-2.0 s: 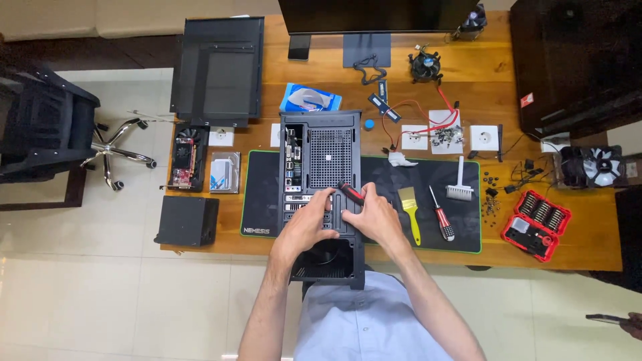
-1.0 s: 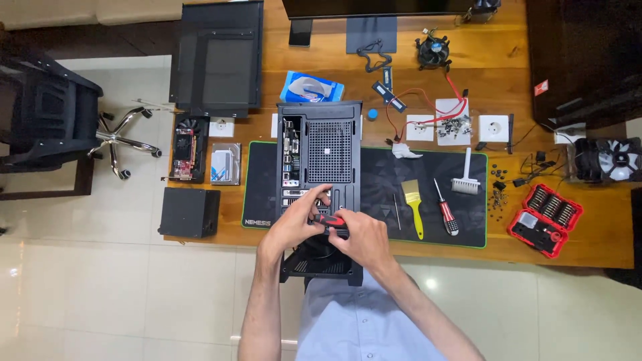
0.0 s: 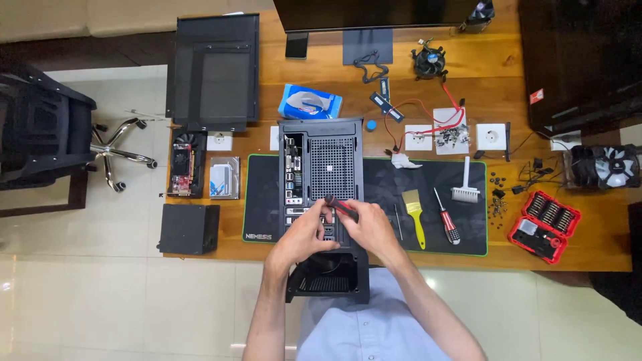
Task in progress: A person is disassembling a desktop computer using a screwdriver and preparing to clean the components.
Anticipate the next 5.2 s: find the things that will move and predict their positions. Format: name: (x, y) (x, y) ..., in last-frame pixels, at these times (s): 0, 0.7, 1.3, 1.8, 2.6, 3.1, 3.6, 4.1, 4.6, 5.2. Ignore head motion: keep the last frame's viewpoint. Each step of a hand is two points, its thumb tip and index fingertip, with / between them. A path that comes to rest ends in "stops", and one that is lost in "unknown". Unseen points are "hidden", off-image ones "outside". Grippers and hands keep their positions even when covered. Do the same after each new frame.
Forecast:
red and black ratchet screwdriver: (342, 207) (340, 200) (346, 207) (342, 208) (341, 205) (344, 222) (349, 247) (342, 255) (344, 256) (347, 254)
right hand: (341, 216)/(340, 215) (339, 212)/(343, 222) (345, 215)/(337, 204) (345, 213)/(338, 205) (343, 210)/(335, 204) (350, 230)/(340, 202) (348, 253)/(349, 240) (344, 253)/(344, 240) (344, 251)/(343, 238) (345, 248)/(346, 239)

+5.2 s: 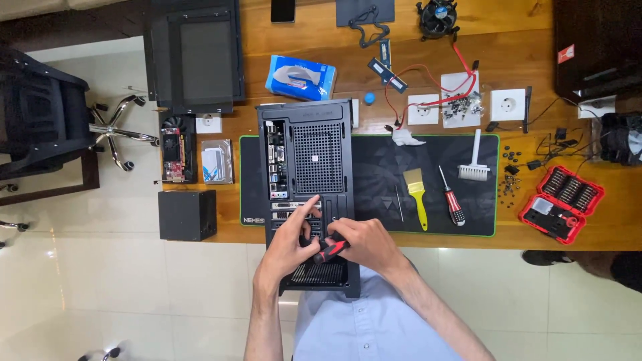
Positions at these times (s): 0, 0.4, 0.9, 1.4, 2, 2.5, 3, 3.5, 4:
red and black ratchet screwdriver: (333, 250) (331, 250) (350, 242) (344, 213) (342, 213) (330, 216) (319, 214) (353, 212) (394, 225)
black metal slot retainer plate: (331, 213) (331, 213) (331, 213) (331, 213) (331, 213) (333, 216) (336, 220) (340, 224) (380, 234)
left hand: (316, 242)/(317, 196) (315, 242)/(317, 196) (317, 239)/(315, 213) (329, 240)/(311, 211) (327, 242)/(316, 213) (326, 241)/(312, 213) (327, 241)/(309, 213) (348, 256)/(331, 230) (380, 261)/(372, 251)
right hand: (331, 243)/(332, 235) (330, 245)/(330, 235) (346, 232)/(341, 220) (333, 229)/(345, 204) (334, 227)/(350, 203) (327, 228)/(333, 225) (323, 228)/(329, 225) (349, 222)/(348, 230) (383, 233)/(383, 238)

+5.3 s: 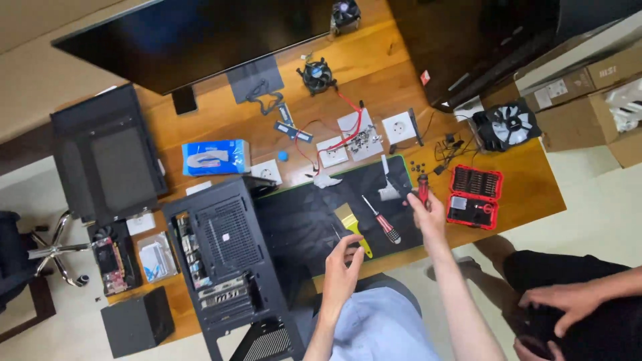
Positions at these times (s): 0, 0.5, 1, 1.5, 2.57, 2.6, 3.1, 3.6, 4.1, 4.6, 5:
red and black ratchet screwdriver: (423, 190) (421, 173) (425, 186) (420, 192) (302, 265) (301, 266) (288, 273) (262, 289) (284, 289) (288, 284) (303, 290)
black computer case: (238, 276) (238, 276) (238, 276) (238, 276) (236, 278) (236, 278) (226, 280) (209, 286) (202, 288) (201, 288) (220, 289)
black metal slot retainer plate: (400, 183) (406, 174) (412, 149) (417, 148) stops
left hand: (361, 248)/(364, 239) (389, 188)/(390, 184) (403, 160)/(402, 157) (403, 164)/(397, 156) (263, 324)/(244, 316) (265, 323)/(243, 314) (277, 320)/(230, 310) (256, 329)/(223, 322) (215, 328)/(189, 331) (198, 339)/(183, 341) (198, 346)/(189, 342)
right hand: (410, 196)/(411, 190) (412, 181)/(412, 185) (419, 190)/(417, 190) (414, 198)/(412, 196) (291, 276)/(285, 272) (290, 277)/(284, 269) (277, 282)/(277, 280) (252, 296)/(260, 302) (273, 295)/(269, 292) (280, 288)/(273, 284) (293, 294)/(290, 287)

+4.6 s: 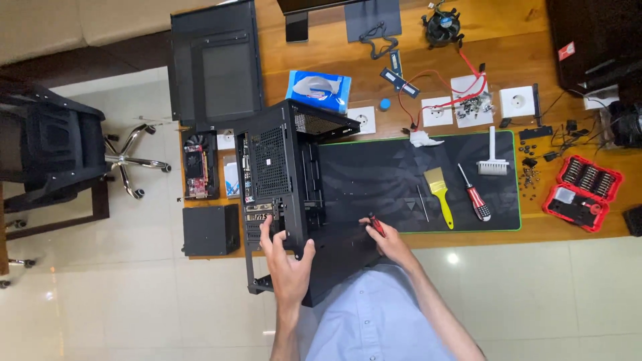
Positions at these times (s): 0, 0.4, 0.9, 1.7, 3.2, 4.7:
red and black ratchet screwdriver: (376, 226) (396, 233) (425, 241) (411, 236) (360, 199) (363, 193)
black computer case: (303, 203) (320, 208) (356, 206) (349, 202) stops
black MSI graphics card: (261, 212) (261, 212) (261, 212) (261, 212) (327, 189) (329, 206)
left hand: (308, 242)/(294, 239) (301, 250)/(292, 245) (310, 242)/(309, 236) (303, 241)/(302, 226) (357, 210)/(352, 202) (344, 215)/(341, 217)
right hand: (368, 227)/(360, 223) (386, 234)/(381, 228) (416, 242)/(420, 232) (404, 239)/(406, 229) (359, 209)/(365, 210) (358, 197)/(356, 193)

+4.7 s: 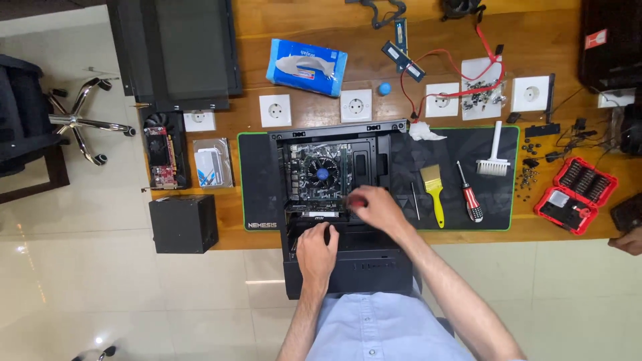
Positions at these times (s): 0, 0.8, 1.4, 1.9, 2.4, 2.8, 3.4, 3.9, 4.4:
red and black ratchet screwdriver: (355, 202) (326, 224) (326, 223) (326, 222) (327, 222) (329, 215) (350, 212) (400, 192) (393, 196)
left hand: (333, 227)/(330, 225) (320, 234)/(319, 229) (320, 237)/(323, 242) (320, 235)/(324, 239) (321, 234)/(324, 234) (321, 234)/(328, 234) (284, 231)/(272, 219) (334, 229)/(328, 214) (333, 223)/(321, 217)
right hand: (349, 207)/(347, 200) (336, 226)/(323, 209) (335, 225)/(323, 210) (334, 226)/(324, 211) (336, 224)/(322, 208) (333, 220)/(324, 206) (351, 219)/(347, 200) (394, 192)/(383, 198) (390, 193)/(382, 198)

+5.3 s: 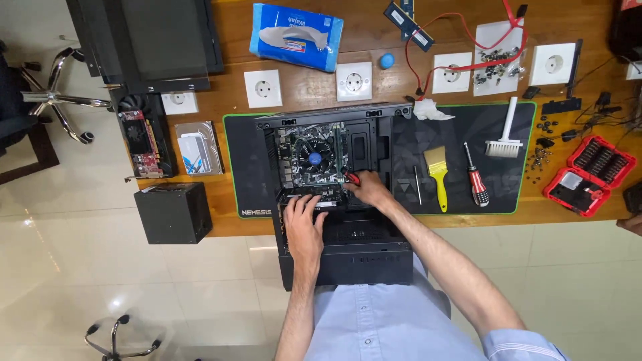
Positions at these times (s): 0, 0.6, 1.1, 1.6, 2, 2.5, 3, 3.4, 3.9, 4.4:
red and black ratchet screwdriver: (352, 178) (351, 179) (322, 219) (316, 215) (317, 212) (321, 218) (336, 223) (357, 241) (378, 282) (446, 251)
black MSI graphics card: (315, 204) (313, 205) (307, 205) (308, 199) (307, 201) (308, 203) (319, 203) (336, 216) (354, 231) (366, 228)
left hand: (325, 212)/(319, 196) (324, 213)/(318, 196) (316, 229)/(313, 218) (315, 233)/(305, 217) (317, 232)/(316, 227) (316, 234)/(318, 232) (317, 234)/(320, 233) (299, 247)/(323, 243) (329, 248)/(319, 223) (340, 253)/(320, 215)
right hand: (346, 188)/(355, 191) (344, 186)/(354, 189) (329, 222)/(317, 204) (329, 212)/(315, 196) (329, 212)/(314, 194) (335, 217)/(319, 200) (350, 222)/(333, 202) (369, 239)/(352, 217) (378, 261)/(367, 249) (428, 245)/(419, 227)

